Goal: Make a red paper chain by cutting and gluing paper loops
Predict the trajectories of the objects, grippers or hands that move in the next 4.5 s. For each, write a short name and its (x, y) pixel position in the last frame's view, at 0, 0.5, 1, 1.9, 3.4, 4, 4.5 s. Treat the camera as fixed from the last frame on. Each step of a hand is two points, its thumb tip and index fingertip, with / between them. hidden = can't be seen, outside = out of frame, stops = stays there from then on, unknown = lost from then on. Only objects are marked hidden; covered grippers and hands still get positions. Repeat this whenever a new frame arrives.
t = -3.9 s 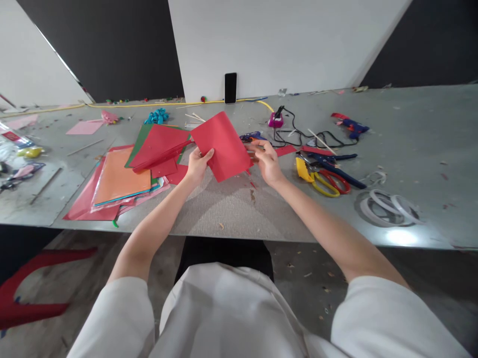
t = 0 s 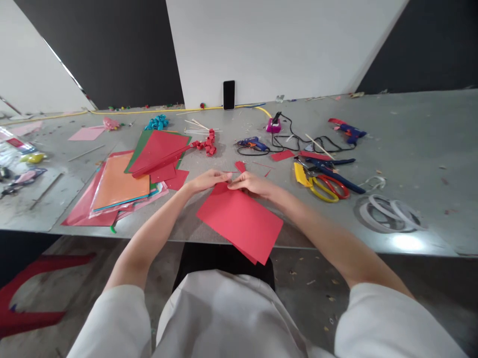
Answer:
red paper sheet: (240, 220) (237, 216) (221, 192) (229, 178) (234, 208) (248, 183) (245, 190)
left hand: (233, 175)/(228, 187) (229, 180)/(221, 185) (208, 166)/(203, 170) (219, 156)/(218, 163) (239, 178)/(225, 187) (229, 172)/(221, 182) (224, 177)/(219, 185)
right hand: (225, 189)/(231, 192) (227, 191)/(231, 194) (239, 183)/(243, 185) (242, 159)/(241, 162) (231, 176)/(231, 175) (256, 151)/(257, 155) (241, 167)/(239, 158)

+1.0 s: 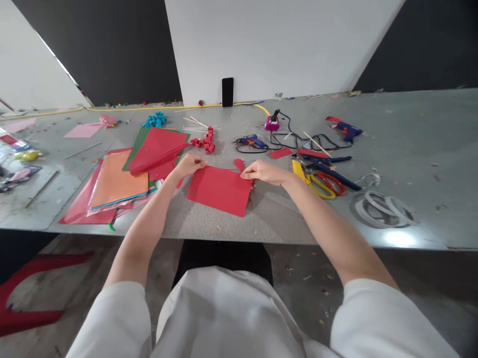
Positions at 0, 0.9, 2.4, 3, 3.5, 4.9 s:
red paper sheet: (220, 190) (228, 175) (233, 205) (247, 180) (244, 188) (203, 192)
left hand: (207, 164)/(202, 168) (218, 154)/(217, 161) (238, 175)/(225, 184) (228, 170)/(220, 179) (223, 175)/(218, 182) unknown
right hand: (238, 180)/(242, 183) (241, 156)/(240, 159) (230, 173)/(230, 172) (255, 149)/(255, 152) (240, 165)/(238, 156) (225, 189)/(231, 199)

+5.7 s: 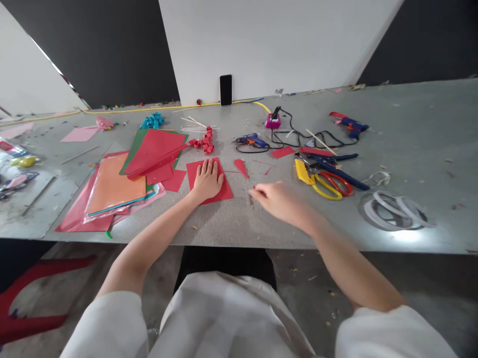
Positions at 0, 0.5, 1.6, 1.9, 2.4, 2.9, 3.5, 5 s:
yellow utility knife: (302, 171) (298, 170) (246, 224) (245, 222) (243, 221) (242, 222) (243, 228) (241, 227)
left hand: (221, 175)/(215, 162) (224, 177)/(224, 166) (222, 206)/(230, 184) (223, 206)/(231, 184) (224, 206)/(230, 184) (231, 189)/(230, 179) (235, 201)/(228, 174) (229, 196)/(226, 176)
right hand: (252, 191)/(261, 203) (296, 177)/(304, 168) (253, 232)/(247, 215) (252, 231)/(247, 214) (250, 230)/(246, 214) (250, 230)/(241, 213) (249, 233)/(238, 217) (244, 233)/(234, 218)

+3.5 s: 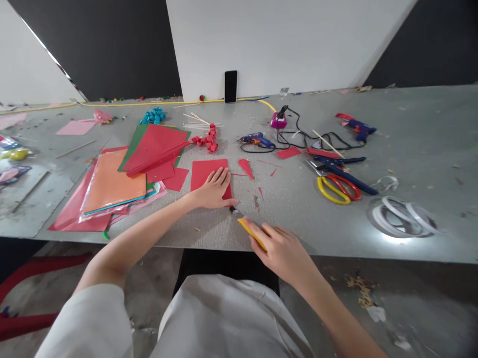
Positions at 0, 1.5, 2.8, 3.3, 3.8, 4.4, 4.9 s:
yellow utility knife: (252, 233) (249, 232) (250, 225) (250, 224) (251, 224) (254, 212) (253, 208)
left hand: (239, 202)/(232, 174) (233, 196)/(230, 176) (231, 197)/(230, 177) (231, 201)/(232, 181) stops
right hand: (254, 236)/(243, 220) (249, 236)/(239, 220) (253, 228)/(243, 213) (253, 228)/(243, 213) (255, 227)/(243, 212) (262, 219)/(248, 206) (269, 211)/(247, 202)

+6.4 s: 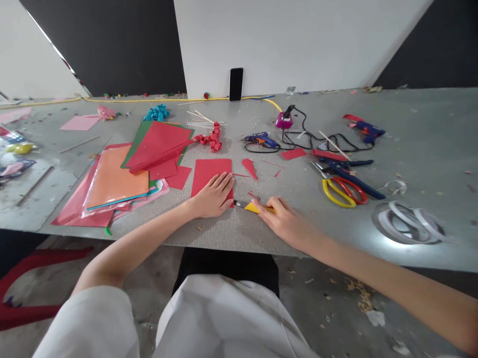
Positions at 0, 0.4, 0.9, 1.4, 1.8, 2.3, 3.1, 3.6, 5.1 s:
yellow utility knife: (258, 209) (257, 207) (254, 201) (255, 201) (255, 200) (255, 196) (253, 190) (252, 190) (250, 186)
right hand: (262, 215)/(252, 202) (262, 214)/(252, 200) (257, 209)/(249, 195) (257, 208)/(249, 194) (258, 208)/(249, 194) (258, 204)/(250, 191) (254, 197)/(246, 185) (254, 197)/(246, 185) (251, 193)/(242, 181)

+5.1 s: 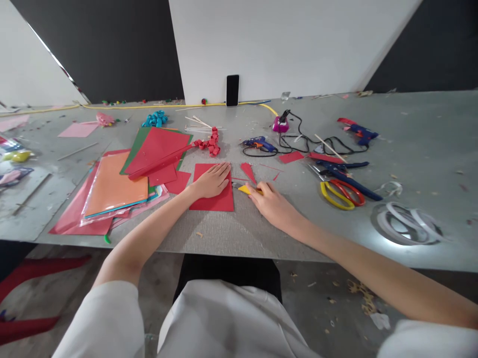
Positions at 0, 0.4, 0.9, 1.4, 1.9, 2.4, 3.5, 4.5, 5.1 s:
yellow utility knife: (249, 190) (249, 188) (248, 182) (246, 176) (245, 176) (246, 174) (246, 174) (254, 167) (287, 168)
left hand: (227, 181)/(231, 168) (228, 181)/(231, 168) (227, 181)/(228, 164) (228, 181)/(228, 166) (228, 181)/(228, 166) (228, 181)/(228, 166) (226, 179)/(228, 167) (222, 177)/(228, 161) (197, 165)/(202, 158)
right hand: (251, 197)/(241, 185) (251, 195)/(241, 183) (248, 188)/(241, 177) (247, 181)/(240, 171) (248, 180)/(241, 170) (246, 179)/(239, 169) (247, 179)/(239, 170) (257, 172)/(251, 164) (227, 180)/(228, 176)

